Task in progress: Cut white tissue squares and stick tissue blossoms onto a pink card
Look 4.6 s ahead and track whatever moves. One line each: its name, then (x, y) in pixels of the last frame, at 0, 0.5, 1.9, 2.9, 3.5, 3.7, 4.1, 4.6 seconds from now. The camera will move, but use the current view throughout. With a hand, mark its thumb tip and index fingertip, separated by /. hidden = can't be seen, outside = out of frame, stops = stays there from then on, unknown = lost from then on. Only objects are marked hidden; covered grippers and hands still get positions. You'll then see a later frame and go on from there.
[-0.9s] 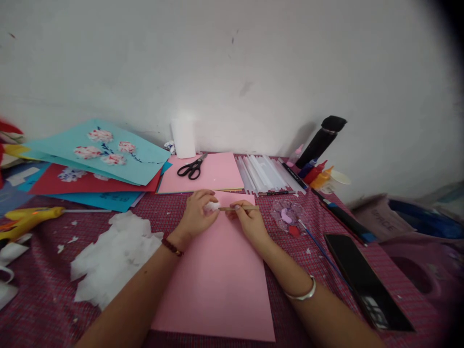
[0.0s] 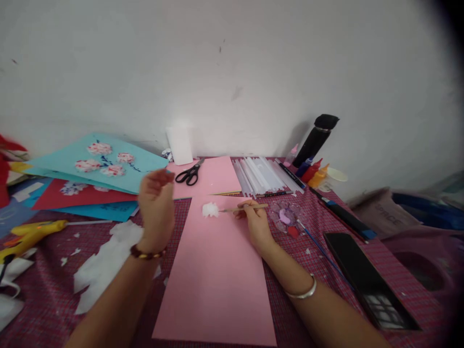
thin wooden stick: (245, 208) (240, 211) (235, 211) (230, 212) stops
small white tissue square: hidden hidden (184, 210) (193, 209) (192, 209) (191, 208) (184, 208) (199, 218)
left hand: (174, 186)/(169, 173) (96, 267)/(101, 269) (189, 208)/(188, 206) (192, 210)/(191, 210) (192, 210)/(191, 210) (192, 210)/(191, 210) (186, 208)/(184, 207) (198, 218)/(199, 215)
right hand: (244, 204)/(239, 207) (237, 208)/(233, 210) (233, 209)/(229, 212) (228, 209)/(224, 211) stops

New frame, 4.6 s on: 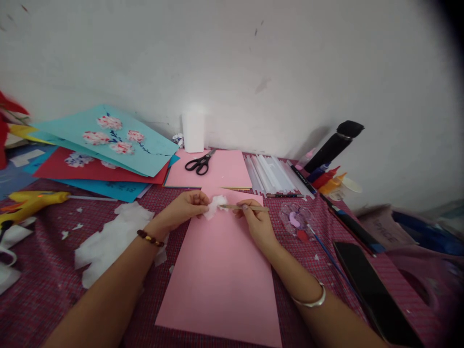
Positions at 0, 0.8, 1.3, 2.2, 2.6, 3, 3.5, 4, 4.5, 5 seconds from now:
thin wooden stick: (243, 207) (242, 212) (228, 215) (222, 217) (224, 215) (229, 219) (229, 218) (254, 209) (248, 206) (251, 203)
left hand: (210, 209)/(211, 206) (217, 204)/(217, 205) (211, 195)/(216, 195) (206, 204)/(222, 199) (214, 206)/(224, 202) (214, 205)/(221, 198) (210, 203)/(214, 200) (213, 207)/(217, 204) (202, 207)/(217, 204) (202, 207)/(217, 196)
right hand: (243, 204)/(238, 206) (240, 210)/(234, 212) (233, 222)/(225, 220) (232, 235)/(221, 234) (230, 232)/(220, 229) (236, 228)/(228, 227) (234, 226)/(224, 223) (255, 206)/(248, 209) (247, 204)/(240, 207) (250, 202)/(245, 203)

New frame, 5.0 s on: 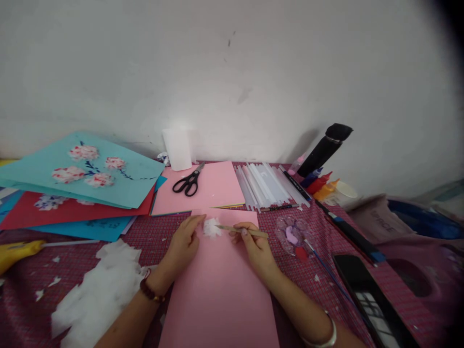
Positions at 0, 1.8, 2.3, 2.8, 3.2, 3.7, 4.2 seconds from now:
pink card: (221, 282) (213, 265) (220, 286) (251, 326) outside (294, 331) (282, 292)
thin wooden stick: (243, 230) (258, 231) hidden hidden outside outside outside
white tissue blossom: (212, 227) (213, 228) (168, 258) (201, 272) (250, 343) (272, 310) (243, 259)
right hand: (242, 229)/(236, 230) (260, 217)/(261, 223) unknown

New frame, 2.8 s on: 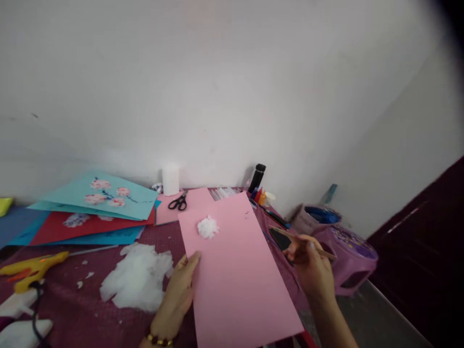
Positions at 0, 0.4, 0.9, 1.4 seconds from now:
pink card: (233, 266) (259, 289) (257, 272) (248, 256)
thin wooden stick: (303, 242) (300, 270) (293, 269) (282, 256)
white tissue blossom: (207, 227) (233, 254) (241, 244) (225, 234)
left hand: (204, 255)/(203, 250) (233, 289)/(233, 286) (250, 333)/(256, 322) (198, 313)/(202, 301)
right hand: (305, 242)/(298, 237) (290, 269)/(285, 265) (285, 268)/(283, 261) (274, 255)/(273, 250)

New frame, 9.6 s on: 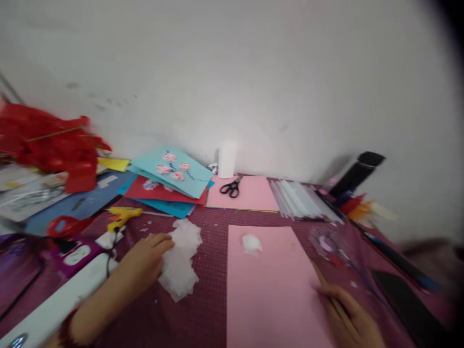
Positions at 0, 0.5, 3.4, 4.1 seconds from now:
thin wooden stick: hidden (324, 275) (310, 278) hidden
yellow hot glue gun: (124, 216) (124, 216) (123, 215) (333, 292)
left hand: (158, 257)/(176, 248) (206, 304)/(214, 292) (135, 245)/(141, 252) outside/(286, 343)

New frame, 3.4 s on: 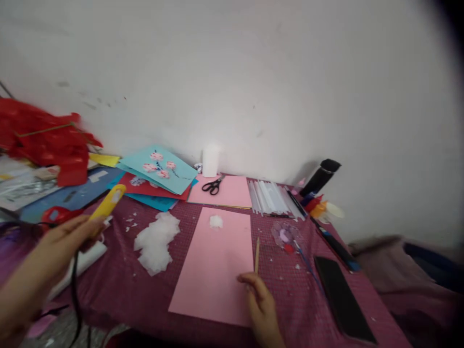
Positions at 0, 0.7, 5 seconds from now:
yellow hot glue gun: (106, 206) (262, 264) hidden
left hand: (116, 229)/(122, 235) (221, 312)/(231, 302) unknown
right hand: (247, 286)/(240, 279) (261, 270)/(253, 266) unknown

